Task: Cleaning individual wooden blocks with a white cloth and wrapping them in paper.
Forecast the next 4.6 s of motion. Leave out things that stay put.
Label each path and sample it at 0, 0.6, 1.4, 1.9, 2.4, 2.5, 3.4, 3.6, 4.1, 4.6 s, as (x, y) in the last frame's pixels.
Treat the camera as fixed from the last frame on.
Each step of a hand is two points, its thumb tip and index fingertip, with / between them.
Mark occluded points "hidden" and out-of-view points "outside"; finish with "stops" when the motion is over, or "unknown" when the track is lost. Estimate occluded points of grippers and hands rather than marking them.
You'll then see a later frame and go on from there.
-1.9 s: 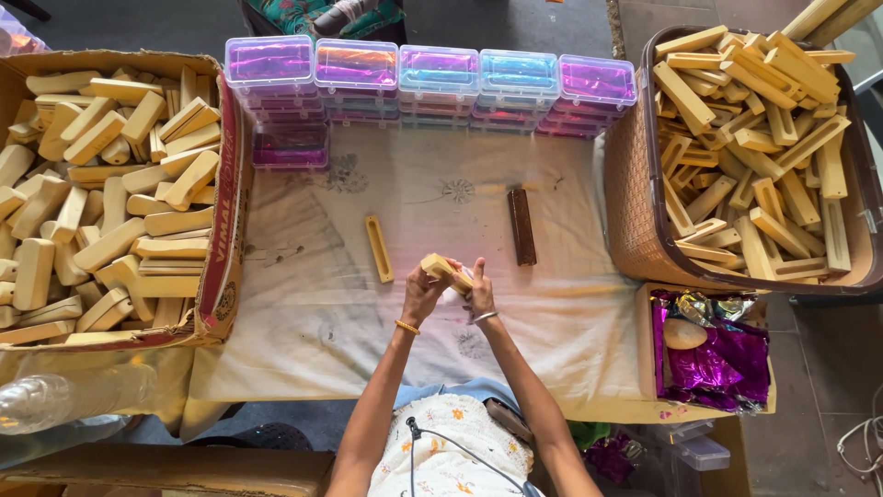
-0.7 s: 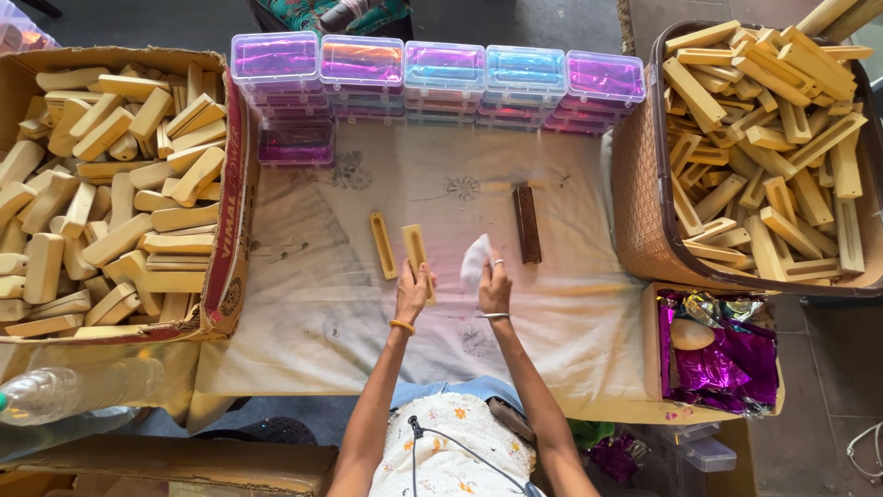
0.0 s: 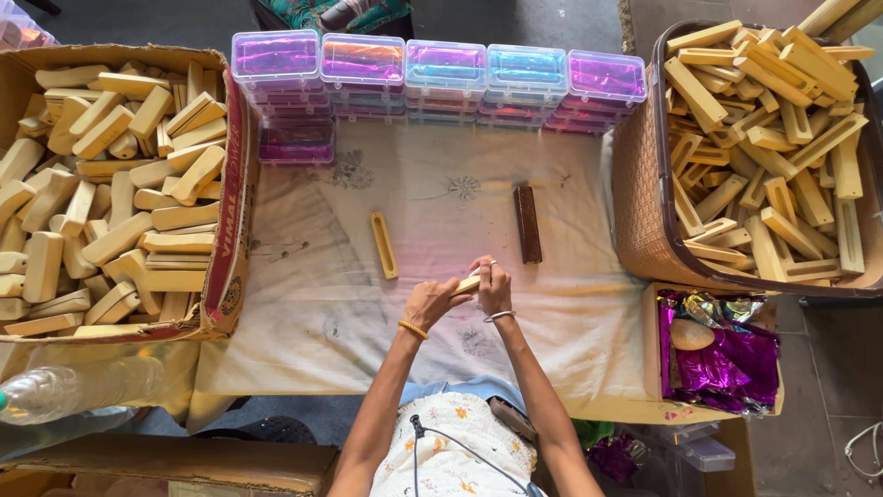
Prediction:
light grooved wooden block: (461, 287) (454, 303) (443, 280) (444, 271) (451, 270) stops
small white cloth: (483, 268) (473, 281) (477, 260) (460, 268) (450, 260) (449, 262) (449, 264) (464, 272) (455, 264) (451, 258)
left hand: (470, 297)/(451, 291) (463, 293)/(466, 307) (442, 283)/(432, 272) (437, 271)/(433, 256) (445, 275)/(449, 252) (443, 274)/(446, 250) (441, 268)/(440, 247) (442, 268)/(439, 249) (447, 271)/(445, 253) (453, 272)/(450, 255)
right hand: (485, 257)/(474, 265) (474, 263)/(470, 278) (482, 256)/(484, 260) (458, 278)/(464, 253) (454, 271)/(455, 257) (454, 271)/(456, 260) (454, 273)/(456, 263) (464, 278)/(466, 269) (462, 273)/(463, 263) (455, 271)/(456, 260)

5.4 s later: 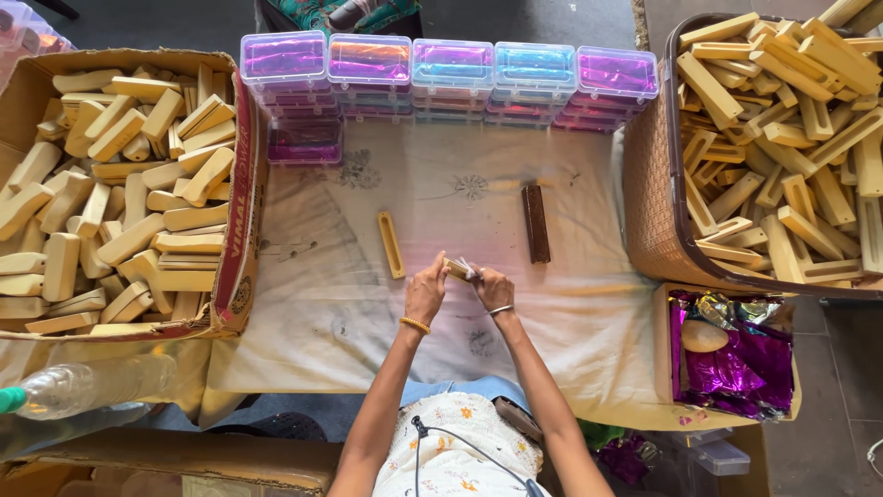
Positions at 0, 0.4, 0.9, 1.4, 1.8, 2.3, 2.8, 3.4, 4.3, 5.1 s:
light grooved wooden block: (458, 269) (452, 273) (448, 274) (451, 273) (453, 278) (461, 280) (454, 277) (456, 276) (440, 276) (455, 274)
small white cloth: (468, 269) (444, 262) (441, 259) (463, 269) (450, 258) (473, 273) (464, 273) (458, 267) (457, 283) (479, 267)
left hand: (448, 267)/(444, 250) (438, 280)/(448, 255) (442, 268)/(444, 253) (443, 263)/(441, 261) (451, 267)/(452, 270) (455, 273)/(453, 264) (444, 268)/(439, 263) (459, 271)/(446, 251) (433, 256)/(430, 261) (438, 265)/(438, 265)
right hand: (469, 272)/(470, 266) (454, 278)/(454, 265) (449, 281)/(448, 260) (469, 285)/(469, 265) (456, 283)/(454, 259) (469, 291)/(475, 267) (468, 288)/(469, 264) (458, 284)/(463, 267) (466, 272)/(461, 287) (493, 257)/(481, 273)

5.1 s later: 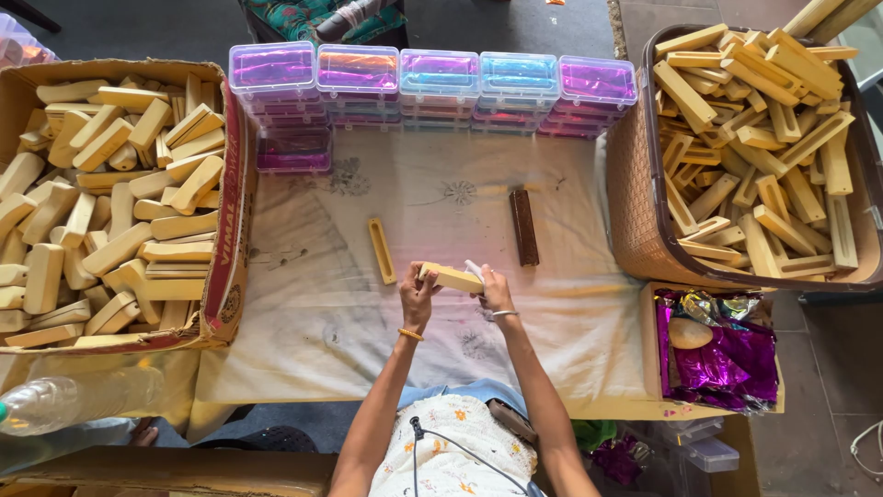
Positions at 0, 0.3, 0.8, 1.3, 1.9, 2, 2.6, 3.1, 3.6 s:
light grooved wooden block: (451, 277) (429, 269) (446, 280) (462, 305) (454, 306) (452, 304) (431, 289) (468, 288) (472, 266)
yellowish grooved wooden block: (381, 250) (381, 250) (381, 250) (381, 250) (381, 250) (381, 250) (381, 250) (380, 250) (441, 286)
small white cloth: (475, 271) (457, 275) (445, 270) (478, 266) (470, 276) (467, 274) (488, 237) stops
left hand: (434, 269)/(434, 269) (437, 270)/(434, 261) (447, 278)/(451, 297) (463, 298)/(471, 307) (459, 301)/(466, 310) (459, 302)/(465, 305) (429, 285)/(440, 294) (403, 273)/(374, 262) (424, 299)/(421, 269)
right hand: (489, 261)/(476, 277) (467, 268)/(457, 276) (455, 274)/(452, 260) (495, 263)/(487, 271) (486, 266)/(483, 279) (484, 267)/(480, 281) (466, 275)/(483, 258) (465, 280)/(452, 283) (473, 282)/(481, 263)

